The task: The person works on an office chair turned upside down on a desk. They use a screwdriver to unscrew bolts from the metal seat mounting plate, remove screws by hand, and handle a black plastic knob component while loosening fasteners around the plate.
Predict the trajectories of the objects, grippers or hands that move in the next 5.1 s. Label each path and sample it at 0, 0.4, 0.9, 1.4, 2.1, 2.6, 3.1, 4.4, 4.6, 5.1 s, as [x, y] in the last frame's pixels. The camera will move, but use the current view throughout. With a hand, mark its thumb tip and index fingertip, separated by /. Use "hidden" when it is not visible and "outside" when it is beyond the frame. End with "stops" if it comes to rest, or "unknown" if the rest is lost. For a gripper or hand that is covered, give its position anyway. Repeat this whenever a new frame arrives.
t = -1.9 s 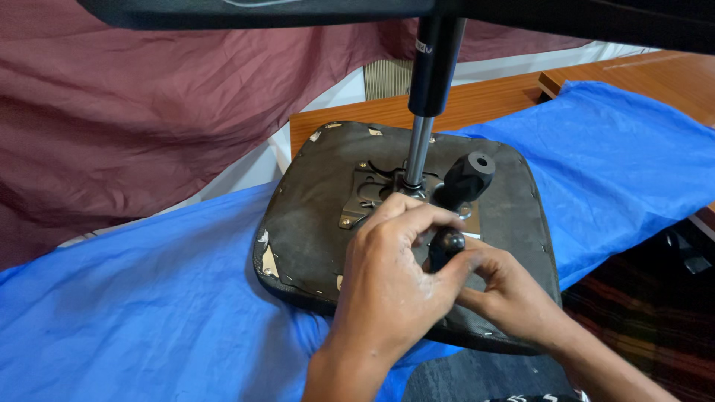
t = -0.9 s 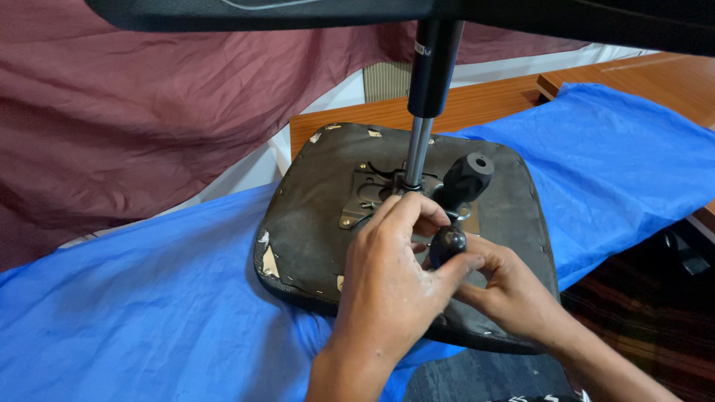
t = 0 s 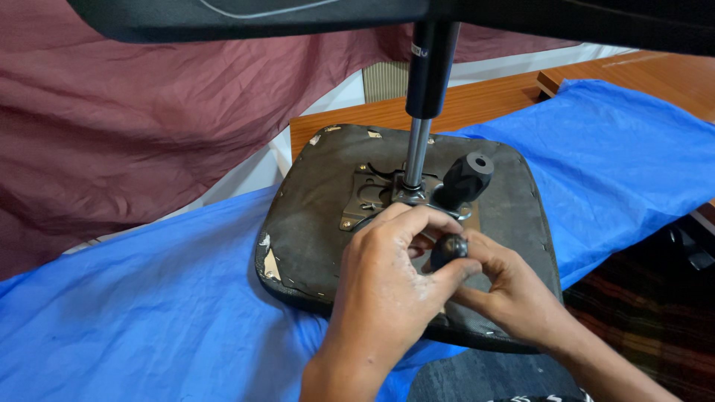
black-handled screwdriver: [448, 252] [443, 249] [440, 249] [439, 250] [442, 247] [464, 247] [465, 264] [472, 242] [430, 241] [370, 245]
left hand: [470, 263]/[456, 224] [469, 262]/[457, 224] [462, 263]/[451, 221] [466, 260]/[443, 221] [445, 255]/[463, 217] [482, 265]/[479, 223] [442, 234]/[446, 214] [381, 270]/[380, 259] [341, 273]/[345, 255] [342, 295]/[345, 277]
right hand: [444, 290]/[433, 260] [441, 299]/[432, 252] [436, 296]/[429, 254] [434, 292]/[429, 261] [448, 283]/[437, 257] [454, 283]/[444, 252] [460, 285]/[443, 268] [463, 263]/[450, 241] [425, 264]/[413, 247] [367, 267]/[358, 248]

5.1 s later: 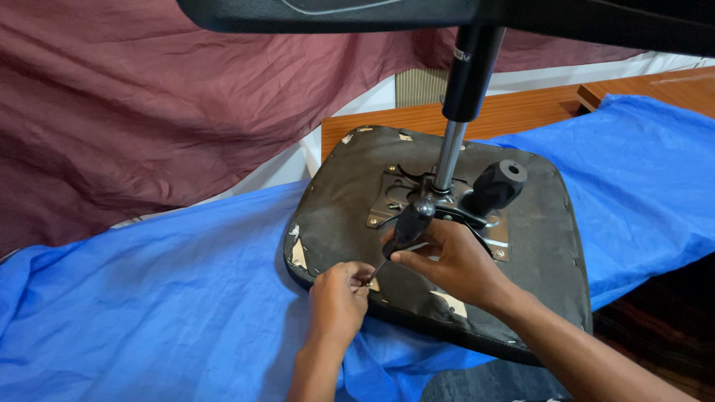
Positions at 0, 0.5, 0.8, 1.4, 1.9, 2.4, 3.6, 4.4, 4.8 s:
black-handled screwdriver: [400, 238] [459, 187] [477, 190] [448, 218] [398, 230] [391, 232] [368, 237] [368, 232] [368, 227]
small metal screw: [366, 284] [371, 279] [371, 279] [368, 277] [367, 274] hidden [316, 276] hidden hidden
left hand: [367, 286]/[371, 269] [465, 294]/[451, 273] [467, 279]/[459, 277] [379, 256]/[383, 243] [368, 274]/[374, 262] [374, 282]/[377, 268] [361, 277]/[361, 265] [366, 269]/[366, 264] [370, 268]/[371, 259]
right hand: [396, 259]/[387, 241] [453, 208]/[445, 187] [467, 212]/[457, 193] [441, 240]/[431, 225] [391, 250]/[384, 235] [383, 253]/[374, 239] [344, 221]/[361, 205] [335, 236]/[340, 194] [340, 228]/[334, 197]

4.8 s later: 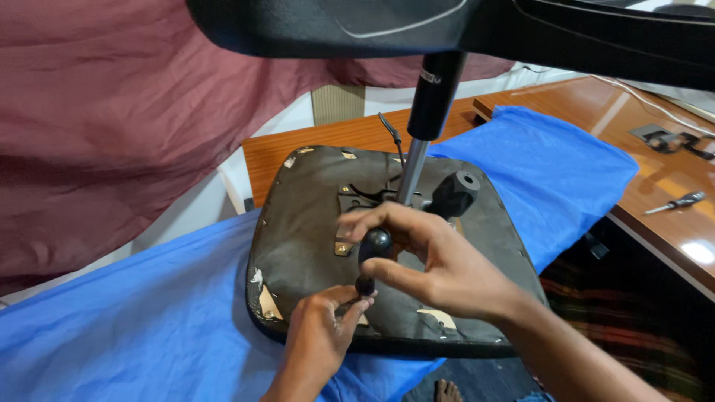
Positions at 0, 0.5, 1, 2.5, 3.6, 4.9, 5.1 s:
black-handled screwdriver: [370, 262] [361, 270] [370, 274] [366, 283] [365, 276] [365, 286] [351, 283]
left hand: [364, 304]/[362, 294] [369, 299]/[365, 281] [379, 287]/[366, 268] [385, 293]/[368, 253] [383, 287]/[364, 255] [386, 289]/[371, 259] [377, 288]/[366, 254]
right hand: [365, 272]/[348, 237] [371, 276]/[349, 242] [365, 279]/[365, 248] [371, 269]/[354, 235] [380, 274]/[367, 242] [368, 280]/[356, 251] [361, 285]/[347, 239]

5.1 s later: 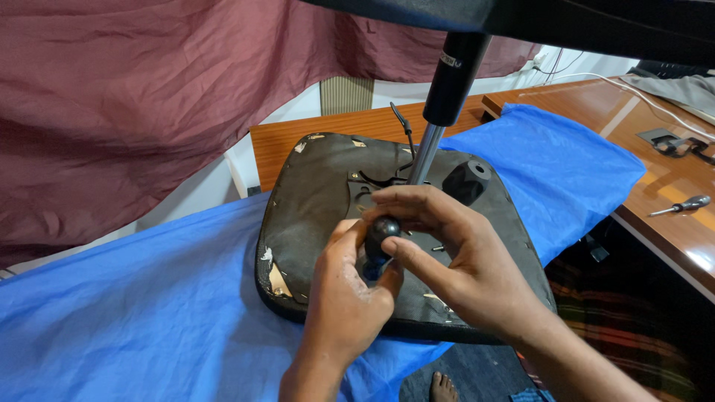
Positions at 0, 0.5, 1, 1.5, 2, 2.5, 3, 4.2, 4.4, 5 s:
black-handled screwdriver: [377, 251] [387, 234] [381, 232] [385, 236] [385, 239] [388, 238] [388, 239] [384, 240] [383, 251] [387, 238]
right hand: [390, 249]/[378, 205] [402, 225]/[385, 196] [396, 228]/[381, 194] [398, 230]/[384, 207] [396, 239]/[382, 209] [393, 248]/[387, 213] [389, 242]/[379, 207] [394, 244]/[380, 214] [392, 238]/[378, 213] [402, 232]/[387, 204]

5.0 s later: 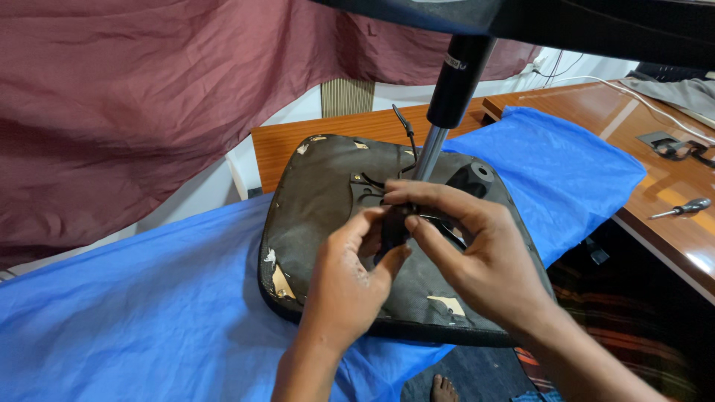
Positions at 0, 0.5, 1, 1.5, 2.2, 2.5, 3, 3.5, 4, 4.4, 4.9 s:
left hand: [410, 247]/[399, 213] [406, 250]/[391, 216] [407, 249]/[391, 219] [406, 252]/[391, 217] [412, 247]/[403, 216] [414, 252]/[395, 219] [411, 253]/[396, 226] [410, 252]/[394, 218] [409, 254]/[397, 220] [409, 255]/[394, 221] [408, 252]/[395, 228]
right hand: [406, 229]/[391, 202] [396, 238]/[391, 193] [392, 240]/[389, 200] [390, 239]/[388, 204] [407, 220]/[396, 198] [397, 233]/[390, 203] [393, 233]/[385, 203] [403, 226]/[395, 203] [407, 228]/[397, 203] [399, 234]/[391, 209] [402, 232]/[391, 194]

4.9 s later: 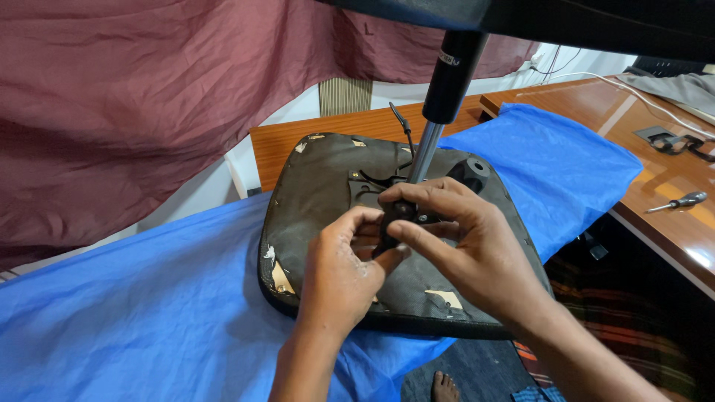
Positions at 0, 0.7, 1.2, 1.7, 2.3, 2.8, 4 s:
left hand: [405, 251]/[392, 228] [399, 263]/[390, 231] [380, 289]/[376, 281] [373, 286]/[374, 281] stops
right hand: [398, 232]/[387, 194] [410, 222]/[388, 189] [424, 219]/[403, 188] [418, 210]/[397, 182] [395, 216]/[383, 190] [407, 208]/[390, 174] [407, 217]/[393, 182]

